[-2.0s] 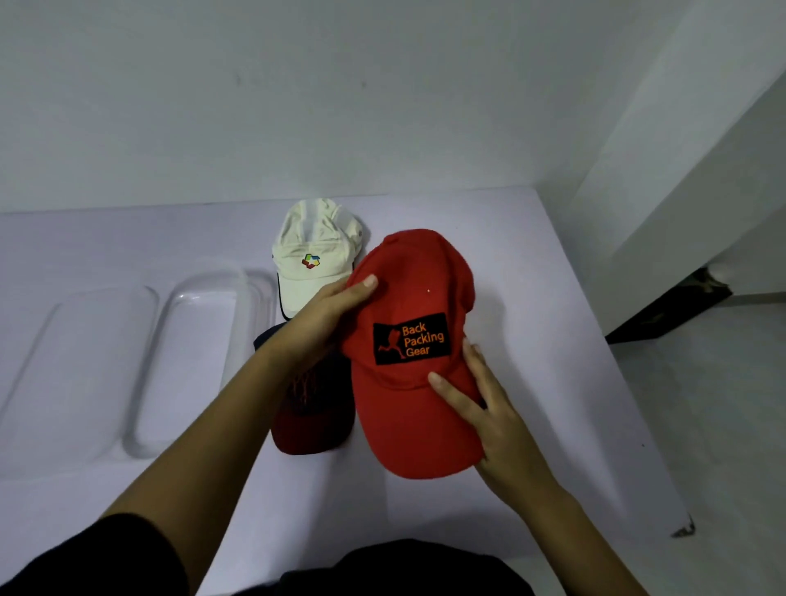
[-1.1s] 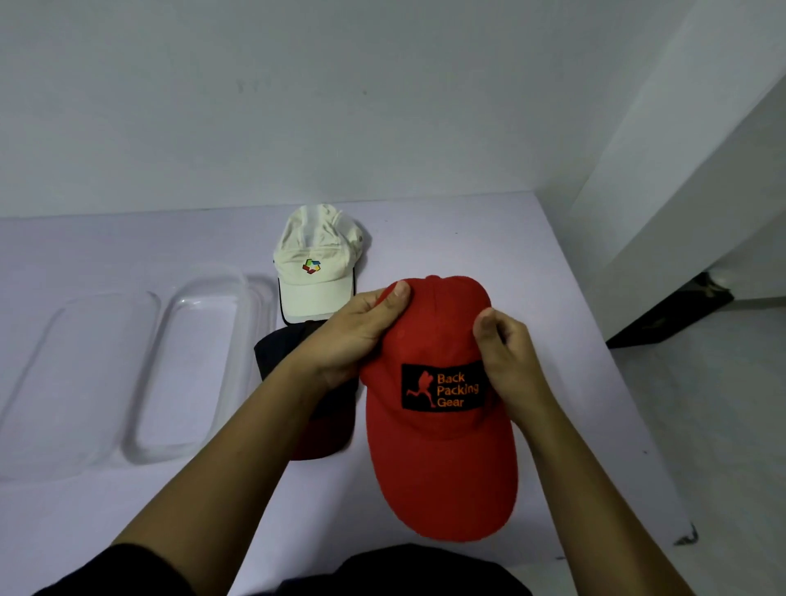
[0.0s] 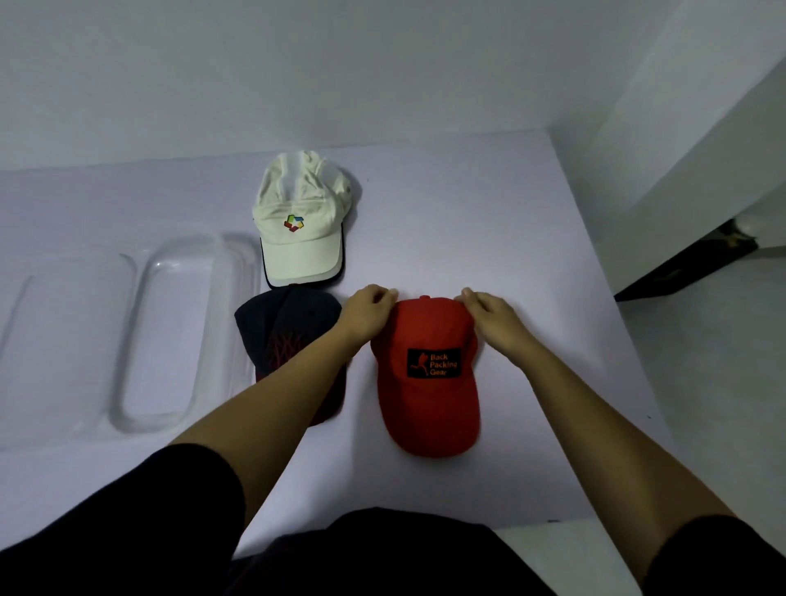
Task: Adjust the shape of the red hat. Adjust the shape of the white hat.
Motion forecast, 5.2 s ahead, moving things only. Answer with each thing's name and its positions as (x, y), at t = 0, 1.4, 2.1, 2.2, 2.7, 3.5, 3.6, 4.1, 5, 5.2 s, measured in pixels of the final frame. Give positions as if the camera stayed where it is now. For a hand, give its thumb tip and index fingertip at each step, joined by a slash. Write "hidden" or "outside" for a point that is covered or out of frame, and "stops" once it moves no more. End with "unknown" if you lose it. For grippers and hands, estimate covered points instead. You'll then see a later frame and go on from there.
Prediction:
red cap with black patch: (429, 372) (421, 348) (424, 349) (425, 352) (423, 348) (426, 343) (415, 347) stops
white cap with colorful star logo: (301, 220) (301, 220) (301, 220) (301, 220) (301, 220) (301, 220) (301, 220) (301, 220) (302, 201) (303, 189)
left hand: (395, 289)/(397, 302) (366, 284)/(371, 297) (398, 279)/(398, 291) (400, 283)/(403, 289) (366, 275)/(376, 277) (368, 354)/(362, 331) (364, 346)/(360, 327) (310, 239)/(321, 240) (282, 272)/(283, 212) (281, 243)/(276, 195)
right hand: (462, 292)/(451, 310) (472, 294)/(464, 301) (438, 271)/(434, 286) (432, 274)/(428, 282) (479, 284)/(465, 285) (480, 322)/(478, 318) (483, 317)/(479, 311) (410, 228)/(398, 227) (327, 250)/(318, 200) (324, 231)/(319, 181)

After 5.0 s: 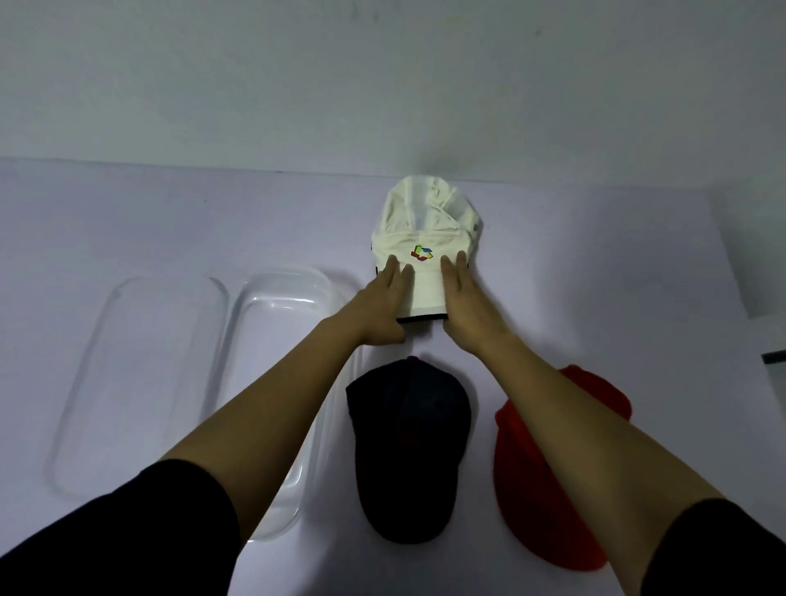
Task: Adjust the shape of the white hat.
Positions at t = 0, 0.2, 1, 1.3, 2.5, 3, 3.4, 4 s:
white cap with colorful star logo: (424, 248) (434, 241) (479, 253) (451, 296) (456, 391) (449, 422) (443, 448) (433, 490)
left hand: (400, 336)/(407, 263) (408, 306)/(411, 249) (418, 354)/(415, 270) (435, 382)/(431, 314) (420, 458)/(380, 364) unknown
right hand: (451, 314)/(449, 254) (459, 299)/(465, 242) (498, 339)/(562, 258) (461, 383)/(512, 301) (472, 469)/(530, 361) unknown

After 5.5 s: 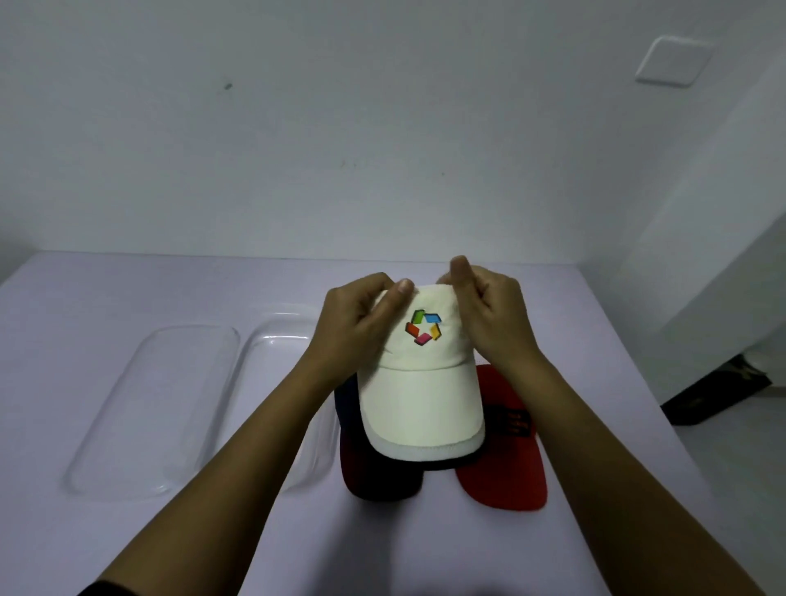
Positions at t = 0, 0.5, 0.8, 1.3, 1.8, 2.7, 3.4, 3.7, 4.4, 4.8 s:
white cap with colorful star logo: (421, 366) (411, 361) (401, 354) (415, 359) (428, 338) (412, 340) (406, 339) (403, 340) (392, 354) (392, 358)
left hand: (403, 278)/(399, 310) (390, 273)/(399, 303) (390, 273)/(398, 294) (403, 279)/(408, 302) (387, 306)/(413, 326) (359, 273)/(376, 294) (385, 271)/(380, 283) (379, 260)/(370, 288) (429, 285)/(402, 292) (438, 284)/(412, 278)
right hand: (459, 261)/(441, 289) (455, 281)/(444, 301) (457, 321)/(423, 310) (451, 322)/(412, 317) (465, 312)/(435, 309) (440, 344)/(412, 332) (428, 343)/(416, 323) (423, 345)/(414, 327) (403, 353)/(412, 330) (400, 357)/(413, 331)

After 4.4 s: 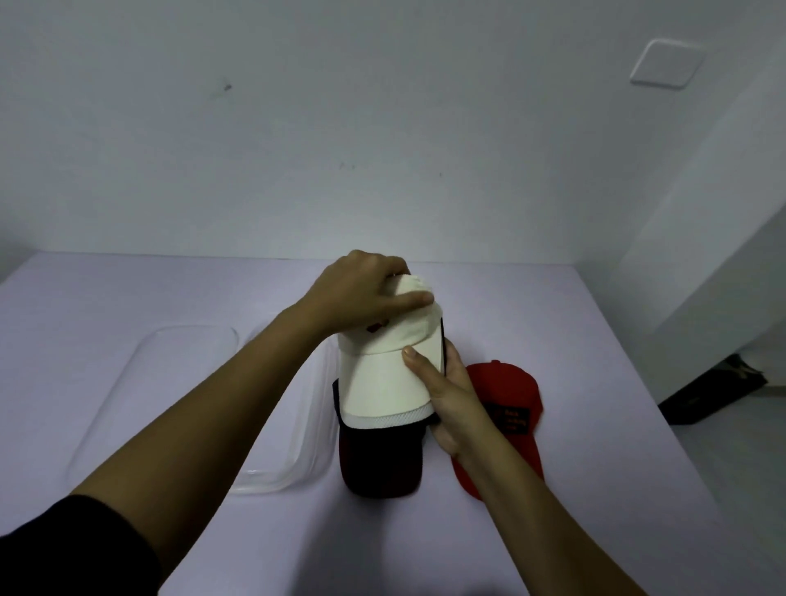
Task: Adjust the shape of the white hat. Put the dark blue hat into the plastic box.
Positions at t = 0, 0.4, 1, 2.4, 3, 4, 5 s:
white cap with colorful star logo: (391, 351) (390, 355) (382, 359) (397, 324) stops
dark blue cap with maroon brim: (381, 450) (381, 450) (381, 450) (381, 450) (381, 450) (381, 450) (390, 411)
left hand: (427, 283)/(400, 290) (435, 282)/(410, 276) (442, 273)/(409, 299) (378, 319)/(377, 329) (378, 290)/(379, 280) (371, 316)/(363, 298) (343, 344)/(354, 357)
right hand: (401, 351)/(410, 328) (398, 355)/(411, 329) (394, 362)/(398, 339) (410, 345)/(411, 340) (416, 292)/(413, 279) (407, 324)/(409, 305) (420, 348)/(410, 357)

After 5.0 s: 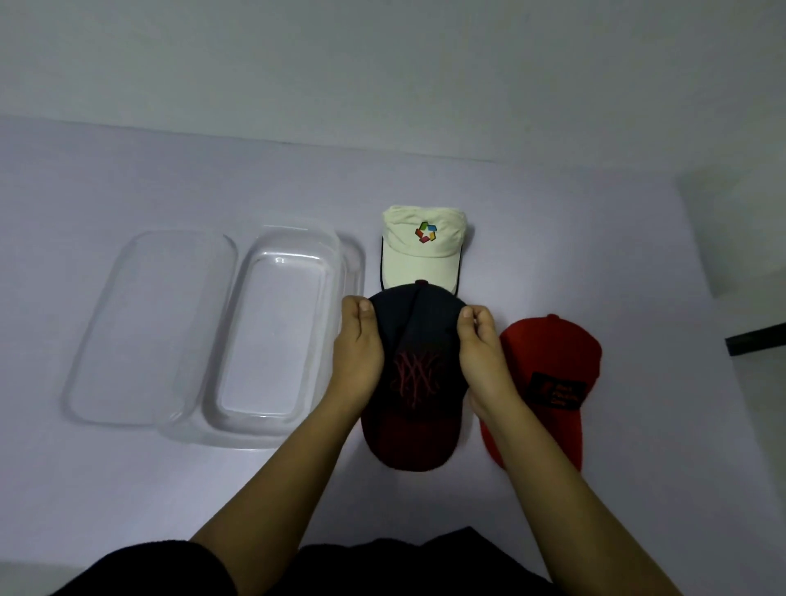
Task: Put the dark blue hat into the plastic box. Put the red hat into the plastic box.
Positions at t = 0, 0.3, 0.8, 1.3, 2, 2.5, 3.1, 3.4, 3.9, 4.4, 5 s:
red cap with black patch: (550, 391) (550, 391) (550, 391) (550, 391) (550, 391) (551, 405) (450, 350) (260, 253) (127, 202) (217, 250) (257, 269)
dark blue cap with maroon brim: (415, 372) (319, 339) (250, 351) (255, 364) (264, 358) (264, 358) (264, 358) (264, 358) (255, 362) (235, 368) (265, 361)
left hand: (360, 295)/(374, 310) (236, 253)/(258, 272) (186, 284)/(196, 305) (208, 300)/(227, 304) (447, 306)/(440, 286) (564, 361)/(536, 342) (437, 299)/(443, 279) (229, 201)/(240, 167) (115, 159)/(120, 116) (213, 230)/(231, 202) (244, 278)/(254, 262)
right hand: (462, 303)/(447, 312) (371, 263)/(357, 275) (283, 290)/(291, 300) (289, 324)/(303, 309) (543, 306)/(553, 279) (578, 373)/(574, 358) (480, 307)/(490, 286) (306, 338)/(378, 278) (241, 360)/(295, 279) (216, 389)/(241, 295) (236, 357)/(288, 273)

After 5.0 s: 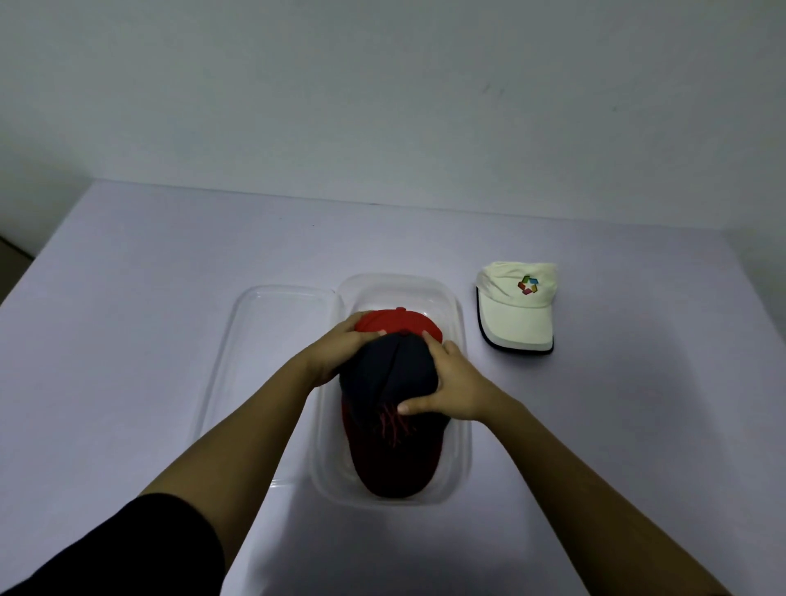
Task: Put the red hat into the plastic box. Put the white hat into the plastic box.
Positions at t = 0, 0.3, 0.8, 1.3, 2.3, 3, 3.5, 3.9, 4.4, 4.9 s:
red cap with black patch: (400, 323) (399, 325) (409, 318) (409, 318) (409, 318) (409, 318) (378, 333) (379, 342) (391, 337) (391, 337)
white cap with colorful star logo: (517, 305) (517, 305) (517, 305) (520, 309) (512, 266) (401, 212) (388, 236) (398, 293) (404, 303) (397, 306)
left hand: (386, 331)/(382, 316) (389, 322)/(369, 303) (476, 257)/(455, 236) (527, 291)/(503, 275) (512, 222)/(514, 222) (390, 179)/(392, 179) (379, 211)/(381, 211) (402, 285)/(397, 285) (399, 302)/(398, 304) (381, 304)/(353, 305)
right hand: (395, 408)/(422, 327) (389, 399)/(425, 324) (496, 307)/(539, 275) (515, 315)/(561, 292) (534, 262)/(510, 239) (423, 322)/(423, 288) (398, 403)/(398, 301) (397, 414)/(401, 300) (438, 320)/(421, 288) (415, 308)/(422, 300)

